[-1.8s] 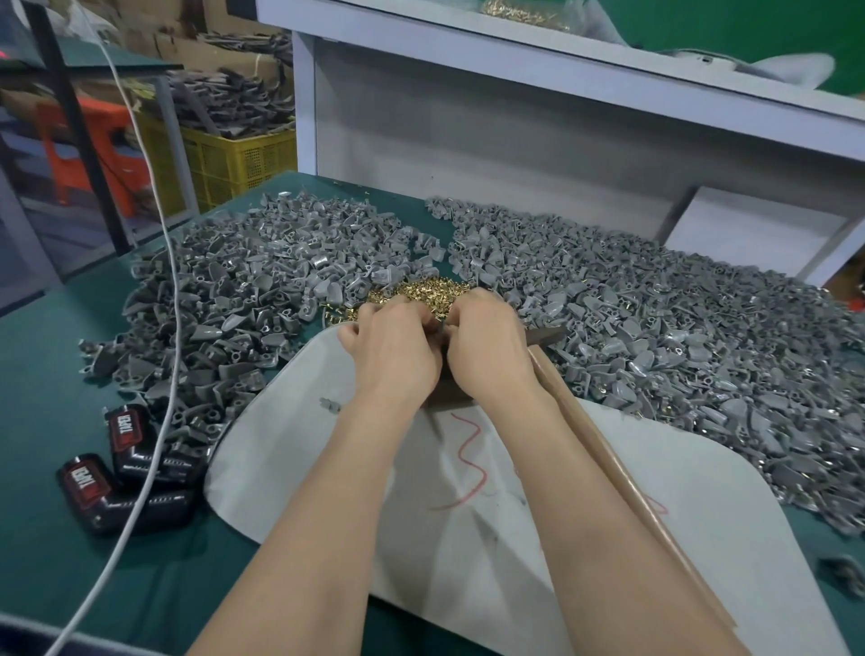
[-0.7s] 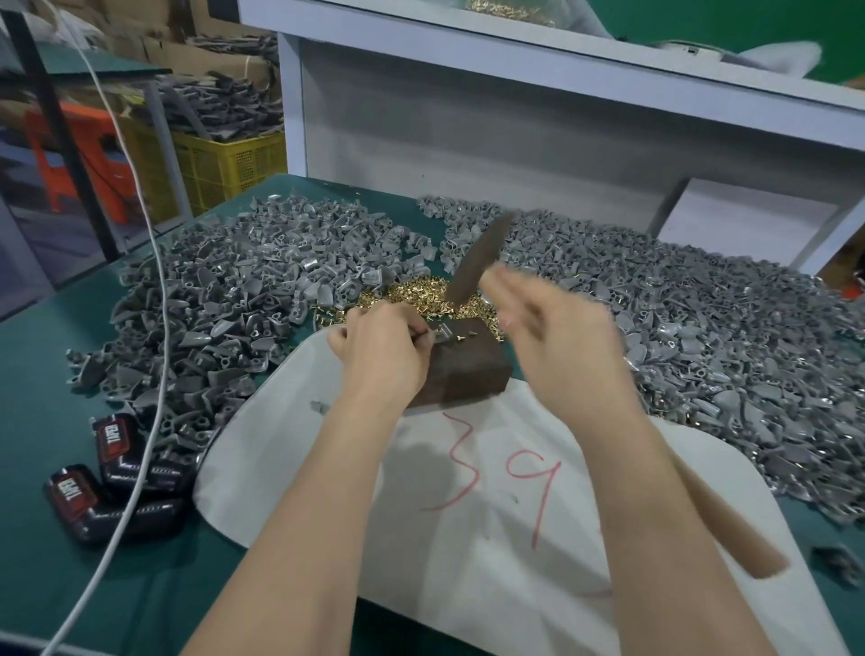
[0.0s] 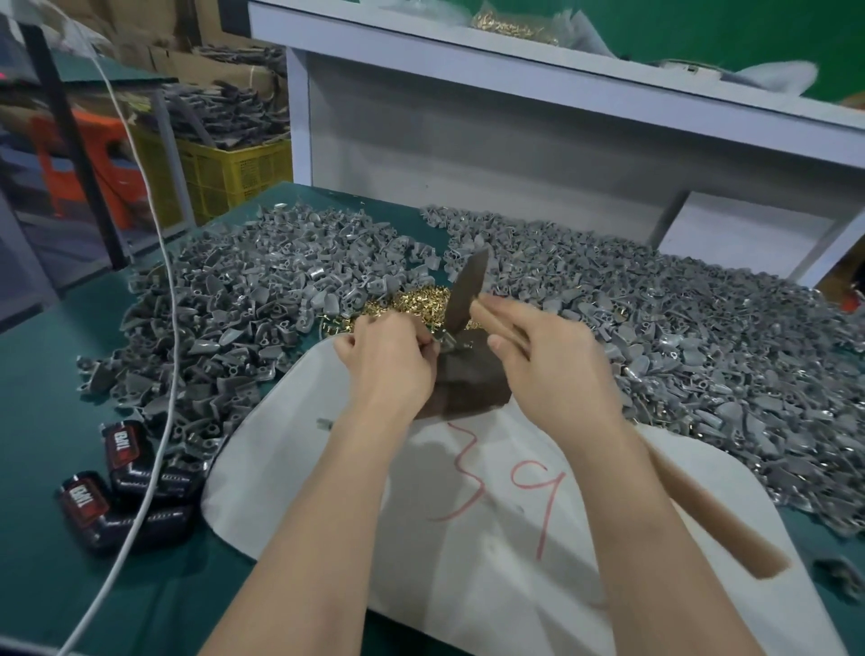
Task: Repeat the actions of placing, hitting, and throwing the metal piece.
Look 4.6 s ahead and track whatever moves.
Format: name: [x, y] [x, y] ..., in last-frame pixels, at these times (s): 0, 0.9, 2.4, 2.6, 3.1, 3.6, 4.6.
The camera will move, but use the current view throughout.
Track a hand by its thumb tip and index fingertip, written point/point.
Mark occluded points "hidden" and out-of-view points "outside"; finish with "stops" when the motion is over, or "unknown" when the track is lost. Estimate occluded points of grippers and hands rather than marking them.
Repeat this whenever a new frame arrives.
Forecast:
wooden-handled hammer: [489, 318] [526, 345] [556, 343] stops
small grey metal piece: hidden hidden hidden [424, 282] [448, 320] [444, 346] [454, 350]
left hand: [427, 331]/[432, 338] [437, 319]/[441, 321] [337, 267]/[330, 234] [410, 284]/[418, 260] [439, 317]/[445, 315] [432, 336]/[433, 336] [446, 340]/[452, 346]
right hand: [496, 329]/[483, 286] [523, 331]/[535, 315] [358, 269]/[355, 263] [419, 295]/[427, 280] [464, 330]/[461, 317] [468, 346]/[458, 342] [459, 341]/[458, 347]

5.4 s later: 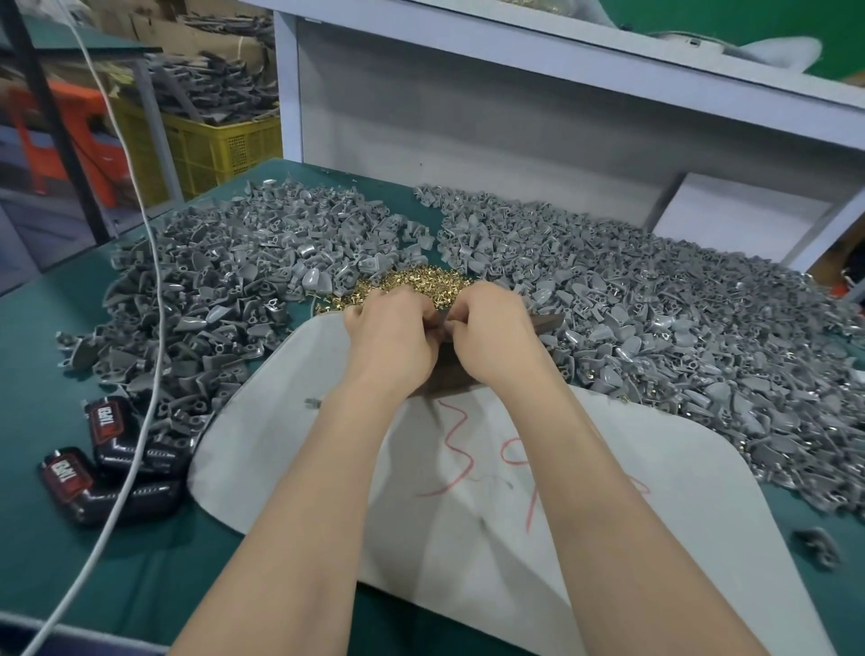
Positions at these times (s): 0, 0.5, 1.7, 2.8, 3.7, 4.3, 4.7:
wooden-handled hammer: [546, 323] [543, 313] [518, 287] [573, 431] stops
small grey metal piece: hidden hidden hidden hidden hidden [429, 276] [408, 278]
left hand: [438, 316]/[436, 330] [438, 319]/[440, 326] [435, 315]/[436, 319] [301, 272]/[291, 252] [302, 272]/[294, 250] [421, 279]/[428, 272] [406, 274]/[404, 272]
right hand: [450, 316]/[446, 324] [542, 342]/[553, 340] [518, 304]/[515, 270] [350, 311]/[337, 297] [357, 302]/[359, 310] [431, 289]/[433, 280] [448, 273]/[433, 272]

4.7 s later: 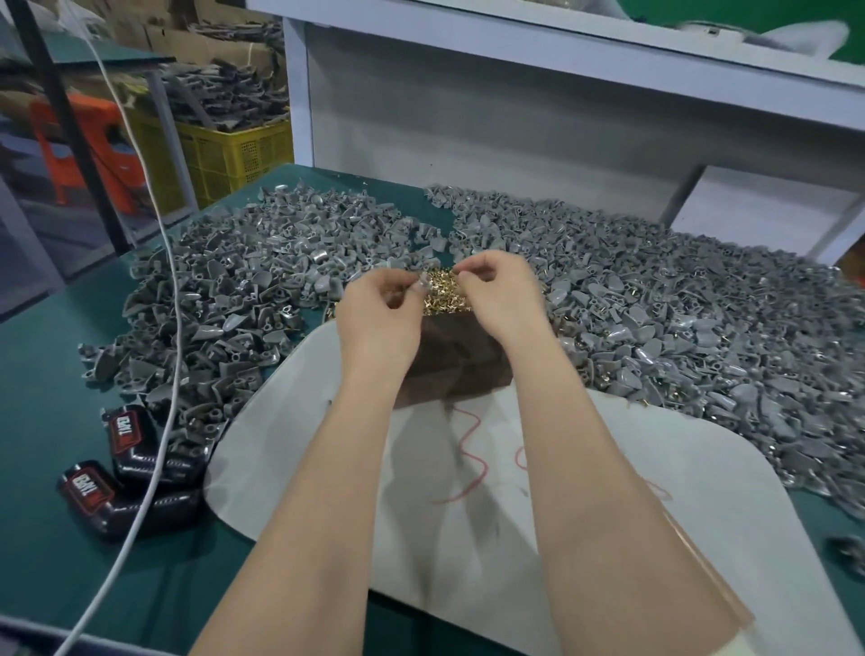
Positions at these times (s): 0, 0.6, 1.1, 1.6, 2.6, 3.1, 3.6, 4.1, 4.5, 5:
wooden-handled hammer: [683, 536] [683, 536] [683, 536] [683, 536] [683, 536] [683, 536] [683, 536] [683, 536] [683, 536] [536, 348]
small grey metal piece: [422, 283] [383, 265] [450, 325] [451, 326] stops
left hand: [419, 278]/[417, 276] [385, 269]/[376, 261] [433, 317]/[453, 300] [477, 319]/[454, 315] [439, 319]/[449, 315] [427, 318]/[442, 323] [436, 318]/[447, 322] stops
right hand: [461, 277]/[446, 275] [415, 307]/[426, 288] [494, 312]/[481, 307] [489, 321]/[484, 312] [463, 319]/[456, 319] [473, 305]/[458, 304] [458, 319]/[451, 315] [461, 314]/[461, 319] [463, 315]/[459, 322] [527, 334]/[548, 342]

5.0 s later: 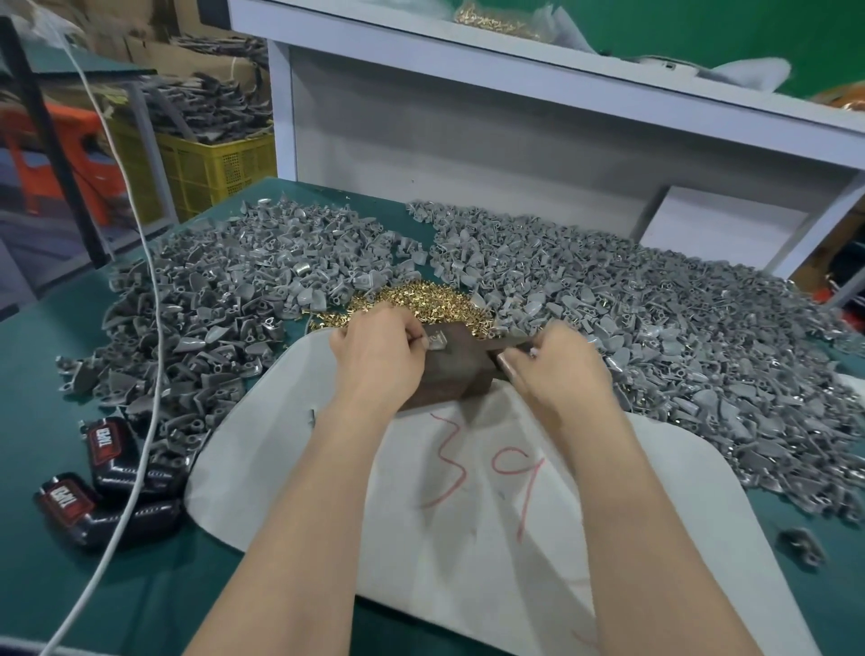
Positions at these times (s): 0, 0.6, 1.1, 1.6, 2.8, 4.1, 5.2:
wooden-handled hammer: [511, 357] [512, 274] [467, 312] [464, 317] hidden [541, 425] [541, 425]
left hand: [419, 328]/[426, 334] [421, 328]/[428, 337] [418, 330]/[424, 340] [414, 328]/[422, 338] [332, 276]/[329, 254] [280, 297]/[272, 276] [300, 235]/[283, 216]
right hand: [504, 344]/[524, 352] [510, 297]/[512, 256] [475, 330]/[463, 288] [481, 320]/[472, 278] [458, 288]/[487, 245] [307, 309]/[312, 322] [354, 335]/[353, 321]

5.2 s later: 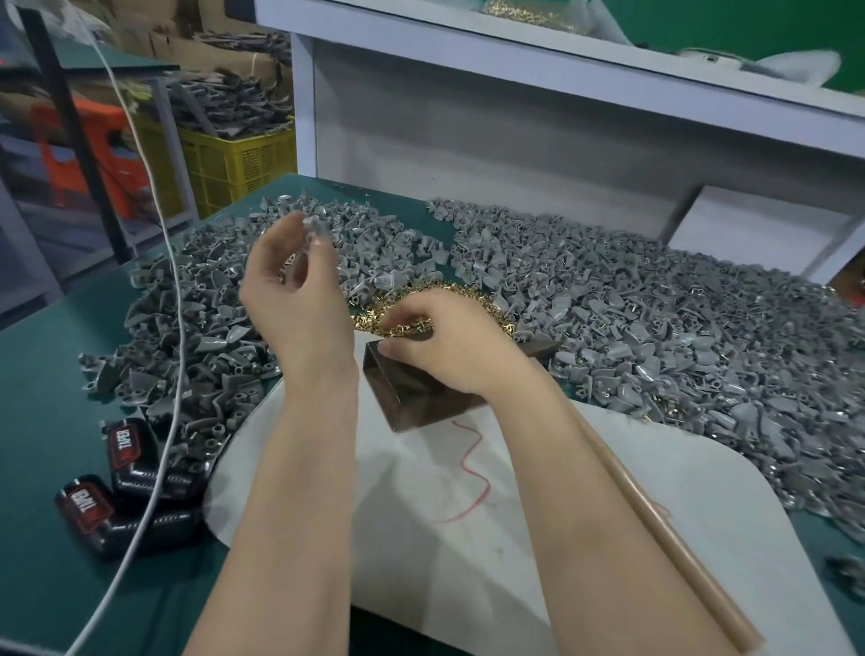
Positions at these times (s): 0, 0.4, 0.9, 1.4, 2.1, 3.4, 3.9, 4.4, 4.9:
wooden-handled hammer: [616, 469] [616, 469] [616, 469] [616, 469] [616, 469] [541, 371] [566, 331] [517, 322] [544, 272]
small grey metal piece: [314, 227] [345, 262] [379, 271] [406, 272] [465, 348] [462, 348] [462, 348] [459, 350] [462, 344]
left hand: [326, 235]/[310, 215] [353, 260]/[348, 253] [368, 268]/[370, 262] [388, 267]/[395, 269] [448, 332]/[457, 336] [444, 332]/[451, 340] [446, 333]/[451, 338] [446, 333]/[451, 341] [443, 332]/[447, 345]
right hand: [378, 338]/[377, 323] [395, 324]/[413, 309] [386, 320]/[387, 313] [417, 273]/[413, 279] [486, 322]/[482, 322] [535, 379]/[555, 390] [560, 343]/[567, 356] [512, 326]/[501, 293] [536, 291]/[536, 250]

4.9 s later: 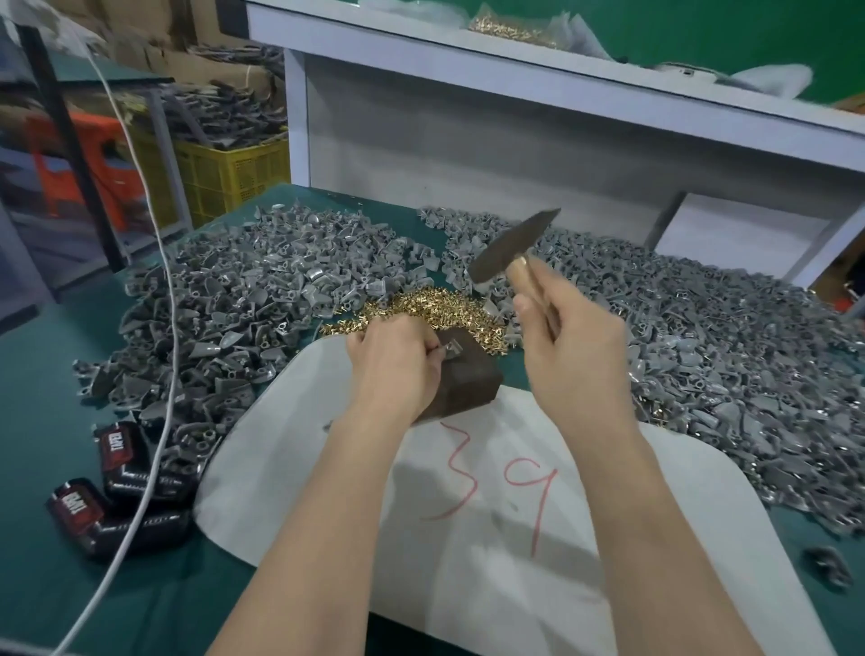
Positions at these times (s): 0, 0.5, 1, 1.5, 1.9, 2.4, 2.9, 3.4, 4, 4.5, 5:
wooden-handled hammer: [520, 275] [495, 322] [524, 353] [534, 379] [544, 405] stops
small grey metal piece: hidden hidden hidden hidden hidden [352, 280] [401, 284] [383, 279] [381, 277] [451, 348] hidden
left hand: [433, 336]/[436, 349] [433, 337]/[439, 342] [433, 333]/[441, 337] [359, 283]/[359, 258] [300, 301]/[291, 280] [321, 296]/[304, 275] [394, 285]/[395, 278] [369, 279]/[371, 272] [366, 278]/[369, 272] [437, 334]/[446, 330] [434, 335]/[440, 339]
right hand: [520, 294]/[520, 255] [500, 337]/[487, 311] [523, 357]/[534, 366] [483, 286]/[518, 242] [324, 326]/[314, 323] [357, 274]/[361, 303] [431, 289]/[426, 287] [411, 333]/[418, 317] [405, 334]/[413, 315] [492, 329]/[481, 324] [452, 338]/[450, 342]

